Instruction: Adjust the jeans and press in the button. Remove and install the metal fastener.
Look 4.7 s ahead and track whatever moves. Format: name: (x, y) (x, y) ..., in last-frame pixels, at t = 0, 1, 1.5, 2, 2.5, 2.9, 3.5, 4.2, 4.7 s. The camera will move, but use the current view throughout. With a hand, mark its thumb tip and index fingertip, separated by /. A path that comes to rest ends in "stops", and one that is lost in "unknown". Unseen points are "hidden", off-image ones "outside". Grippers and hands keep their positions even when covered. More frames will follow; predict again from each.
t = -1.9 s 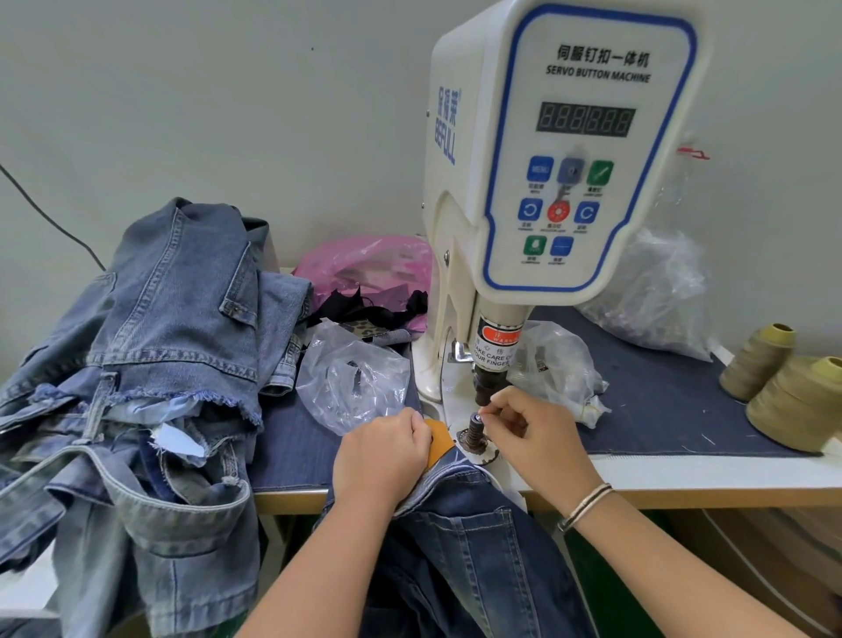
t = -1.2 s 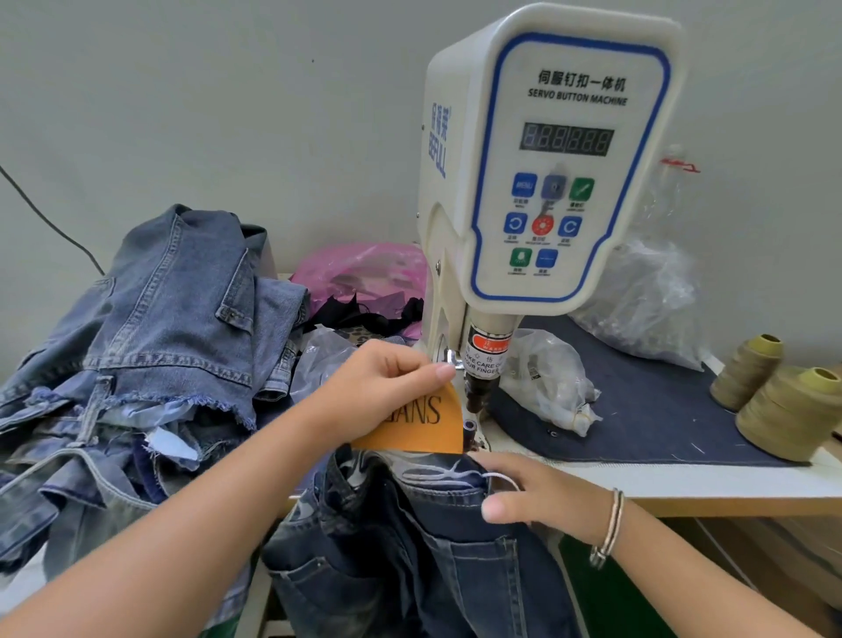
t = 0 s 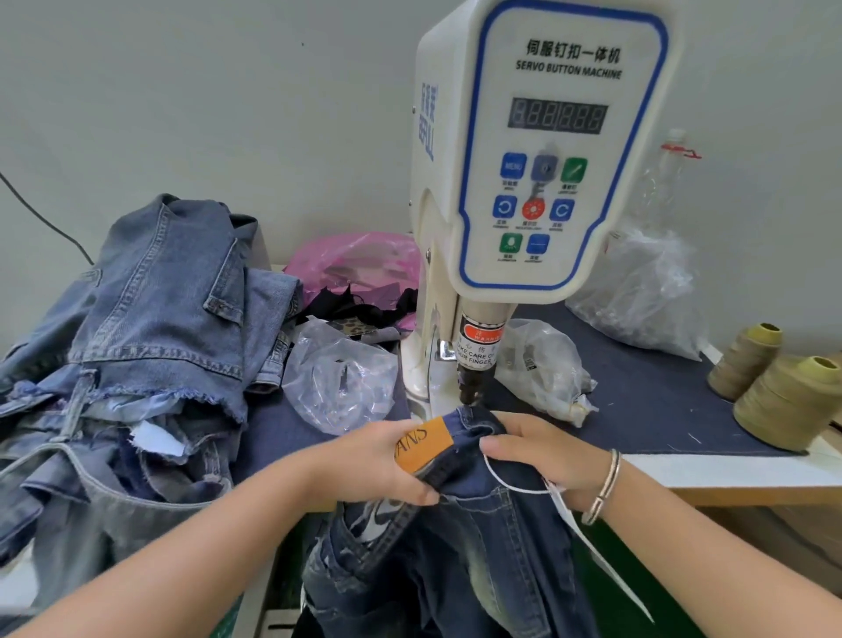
dark blue jeans: (447, 539) (443, 559) (443, 527) (436, 506) (439, 512) (436, 515) (445, 550) (425, 548) (428, 562)
left hand: (438, 503)/(435, 466) (473, 529)/(457, 495) (450, 466)/(439, 440) (437, 419)/(433, 399) (429, 428)/(435, 395) (429, 427)/(430, 391) (437, 487)/(449, 449) (415, 465)/(403, 451) (419, 482)/(404, 465)
right hand: (474, 446)/(448, 440) (489, 542)/(483, 392) (482, 425)/(477, 423) (460, 391)/(460, 385) (465, 394)/(464, 388) (462, 390)/(461, 388) (478, 484)/(470, 481) (526, 362)/(525, 364) (532, 354)/(525, 359)

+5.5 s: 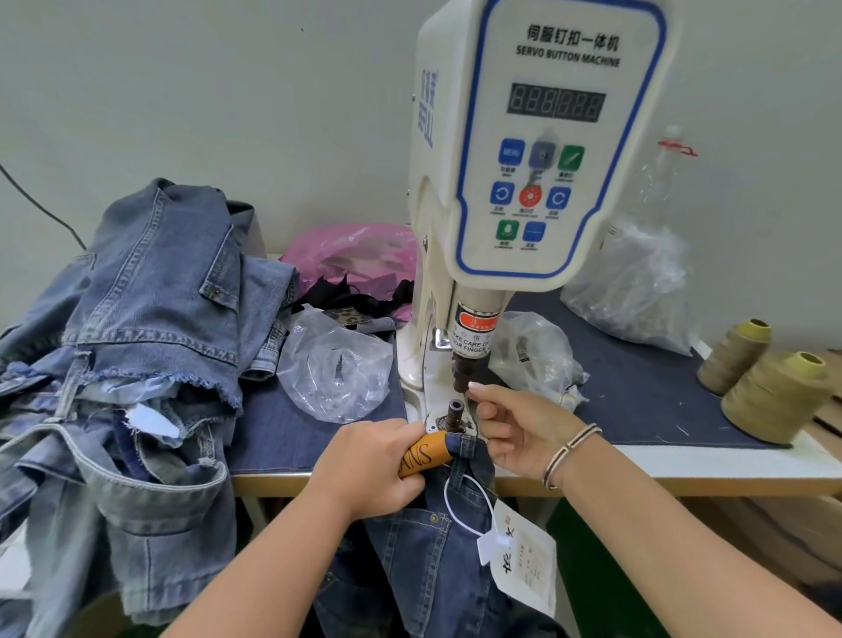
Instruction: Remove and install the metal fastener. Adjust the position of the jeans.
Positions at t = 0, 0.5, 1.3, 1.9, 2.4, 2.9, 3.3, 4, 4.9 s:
dark blue jeans: (421, 553) (422, 552) (418, 548) (413, 568) (422, 570) (420, 565) (417, 564) (445, 574) (442, 546)
small metal rivet tack: hidden hidden hidden hidden (437, 428) (455, 399) hidden hidden hidden
left hand: (417, 478)/(408, 456) (416, 477)/(406, 456) (415, 469)/(387, 466) (419, 468)/(392, 468) (419, 477)/(412, 458) (416, 478)/(406, 459) (412, 464)/(406, 451) (445, 510)/(443, 465) (424, 433)/(435, 458)
right hand: (461, 392)/(469, 397) (473, 399)/(458, 397) (349, 373)/(339, 365) (355, 364)/(346, 364) (437, 436)/(432, 440) (458, 398)/(458, 399) (456, 455)/(450, 457) (458, 468)/(473, 485) (491, 422)/(502, 453)

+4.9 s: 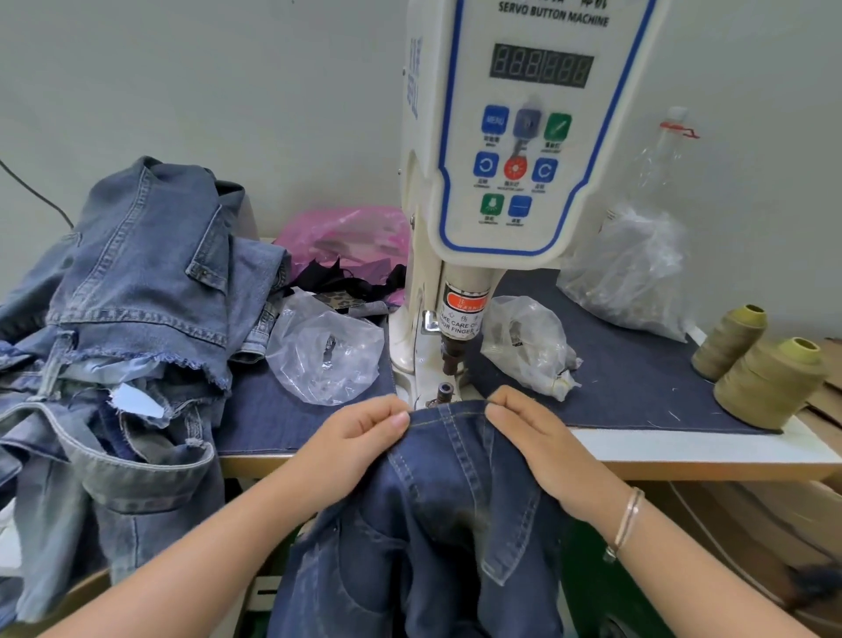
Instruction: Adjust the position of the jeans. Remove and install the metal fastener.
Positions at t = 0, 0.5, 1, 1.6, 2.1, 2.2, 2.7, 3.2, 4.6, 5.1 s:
dark blue jeans: (428, 526) (429, 512) (435, 507) (425, 508) (429, 511) (436, 510) (434, 513) (429, 512) (420, 526) (416, 526)
left hand: (411, 414)/(422, 440) (430, 401)/(414, 417) (428, 389)/(413, 409) (423, 392)/(413, 411) (433, 402)/(419, 421) (436, 429)/(429, 429) (398, 402)/(395, 417) (397, 407)/(380, 422) (396, 412)/(382, 425) (396, 412)/(385, 426)
right hand: (479, 405)/(490, 435) (455, 377)/(453, 407) (464, 380)/(464, 408) (465, 383)/(463, 407) (468, 387)/(471, 411) (479, 389)/(484, 411) (536, 343)/(519, 349) (507, 350)/(510, 340) (444, 379)/(454, 388) (408, 395)/(393, 410)

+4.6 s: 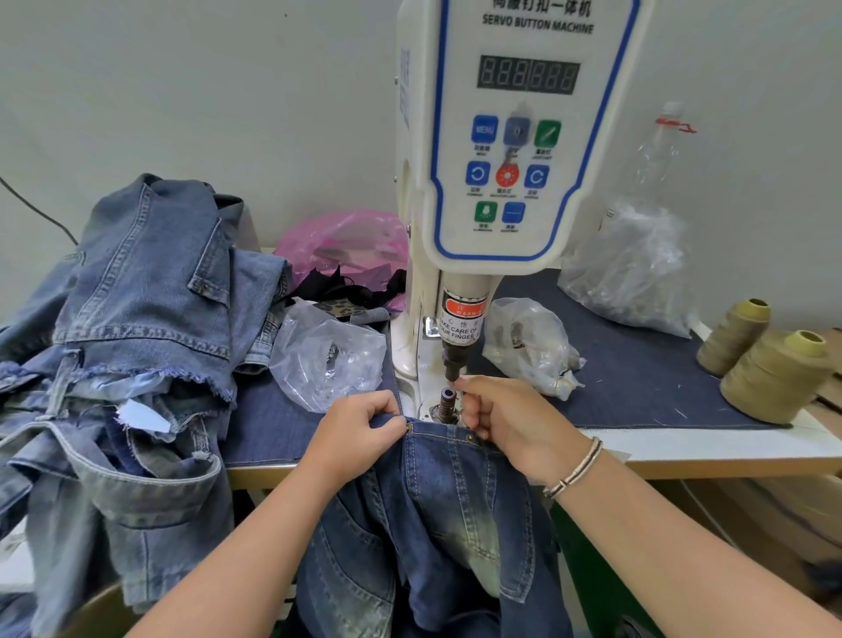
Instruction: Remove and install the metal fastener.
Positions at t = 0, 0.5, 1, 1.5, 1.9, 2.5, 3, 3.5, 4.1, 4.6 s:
dark blue jeans: (428, 533) (423, 532) (381, 534) (377, 539) (377, 542) (389, 544) (406, 544) (424, 535) stops
small metal rivet tack: hidden hidden hidden hidden hidden hidden (331, 354) (423, 385) (448, 385) (448, 385)
left hand: (400, 419)/(387, 432) (400, 419)/(390, 433) (388, 410)/(392, 405) (386, 419)/(393, 418) (381, 417)/(399, 411) (393, 426)/(394, 433) (399, 423)/(397, 432) (399, 429)/(382, 429) (398, 428)/(386, 428) (403, 416)/(386, 426)
right hand: (447, 385)/(456, 393) (411, 401)/(396, 417) (344, 359)/(338, 357) (346, 352)/(338, 336) (352, 354)/(345, 345) (343, 341)/(334, 331) (343, 346)/(328, 347) (423, 389)/(420, 383) (443, 383)/(440, 383) (452, 393)/(441, 384)

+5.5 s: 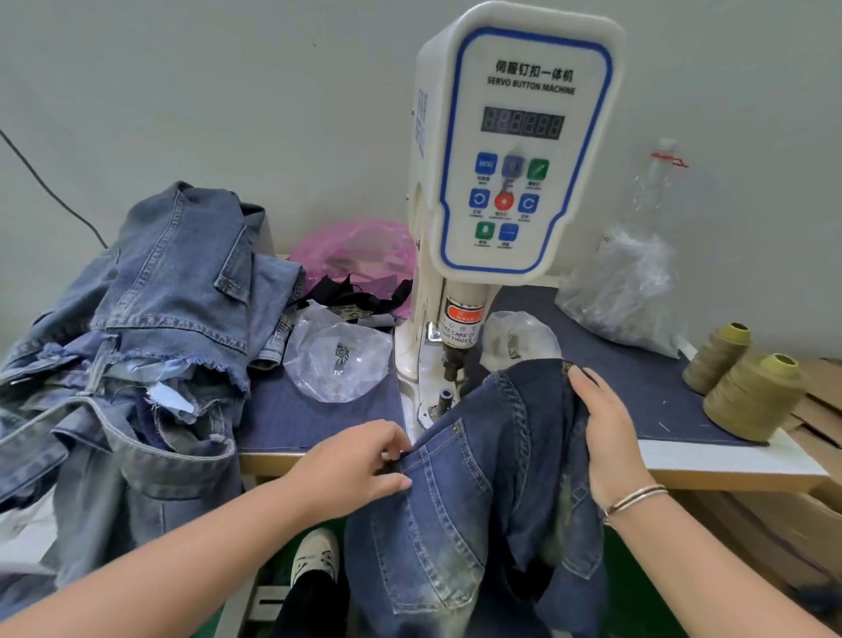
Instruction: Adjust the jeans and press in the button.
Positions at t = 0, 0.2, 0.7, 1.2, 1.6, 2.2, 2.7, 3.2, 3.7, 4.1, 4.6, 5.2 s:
dark blue jeans: (480, 506) (498, 504) (507, 534) (465, 504) (459, 495) (456, 498) (455, 503) (456, 504) (456, 506) (455, 506) (470, 512) (503, 487)
small metal rivet cap: hidden hidden hidden hidden hidden hidden hidden hidden hidden (446, 395) (473, 427) (567, 340)
left hand: (413, 478)/(409, 448) (442, 492)/(426, 467) (440, 446)/(435, 452) (427, 401)/(420, 415) (430, 395)/(425, 407) (428, 396)/(426, 409) (429, 400)/(428, 410) (429, 400)/(426, 412) (431, 402)/(427, 412) (429, 402)/(426, 413) (426, 414)/(442, 417) (455, 408)/(454, 429)
right hand: (564, 368)/(546, 362) (578, 364)/(563, 358) (459, 418)/(442, 412) (451, 383)/(455, 414) (456, 373)/(474, 403) (462, 359)/(460, 391) (460, 360)/(461, 389) (459, 364)/(459, 391) (461, 369)/(480, 401) (462, 369)/(480, 402) (484, 367)/(501, 421) (562, 278)/(572, 337)

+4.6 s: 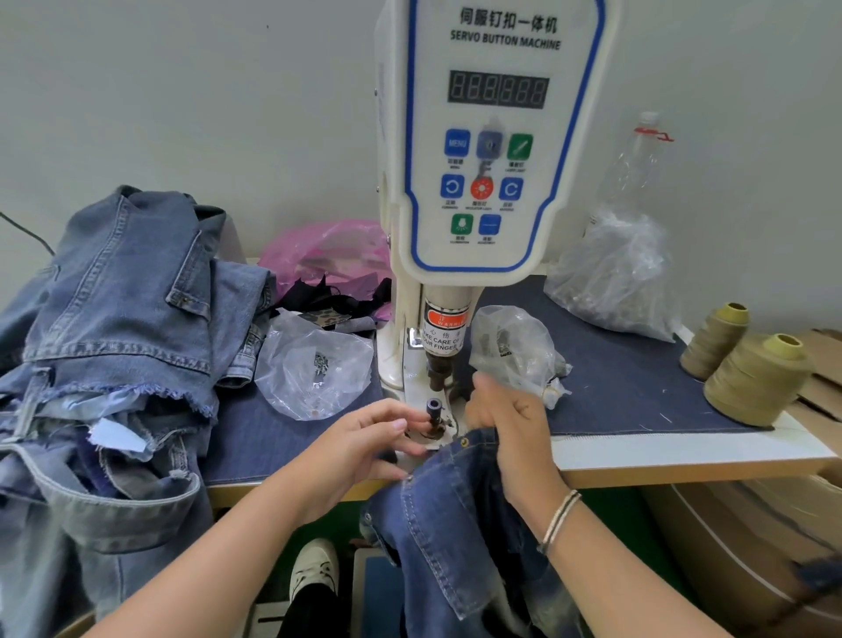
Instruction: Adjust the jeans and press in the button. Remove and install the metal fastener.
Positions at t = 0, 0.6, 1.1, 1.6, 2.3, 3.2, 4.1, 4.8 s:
dark blue jeans: (467, 539) (501, 515) (471, 532) (488, 469) (416, 510) (425, 536) (425, 552) (421, 552)
small metal rivet cap: (464, 442) (564, 343) hidden hidden hidden hidden hidden hidden
small metal rivet cap: hidden hidden hidden hidden hidden hidden (485, 358) (435, 393)
left hand: (413, 428)/(431, 430) (443, 428)/(442, 451) (445, 318)/(440, 328) (402, 455)/(417, 443) (352, 409)/(362, 409) (371, 431)/(364, 446) stops
right hand: (474, 373)/(495, 434) (554, 271)/(568, 338) (432, 421)/(452, 424) (519, 327)/(502, 320) (524, 433)/(525, 431) (500, 354)/(501, 358) (484, 359)/(483, 367) (439, 389)/(424, 390)

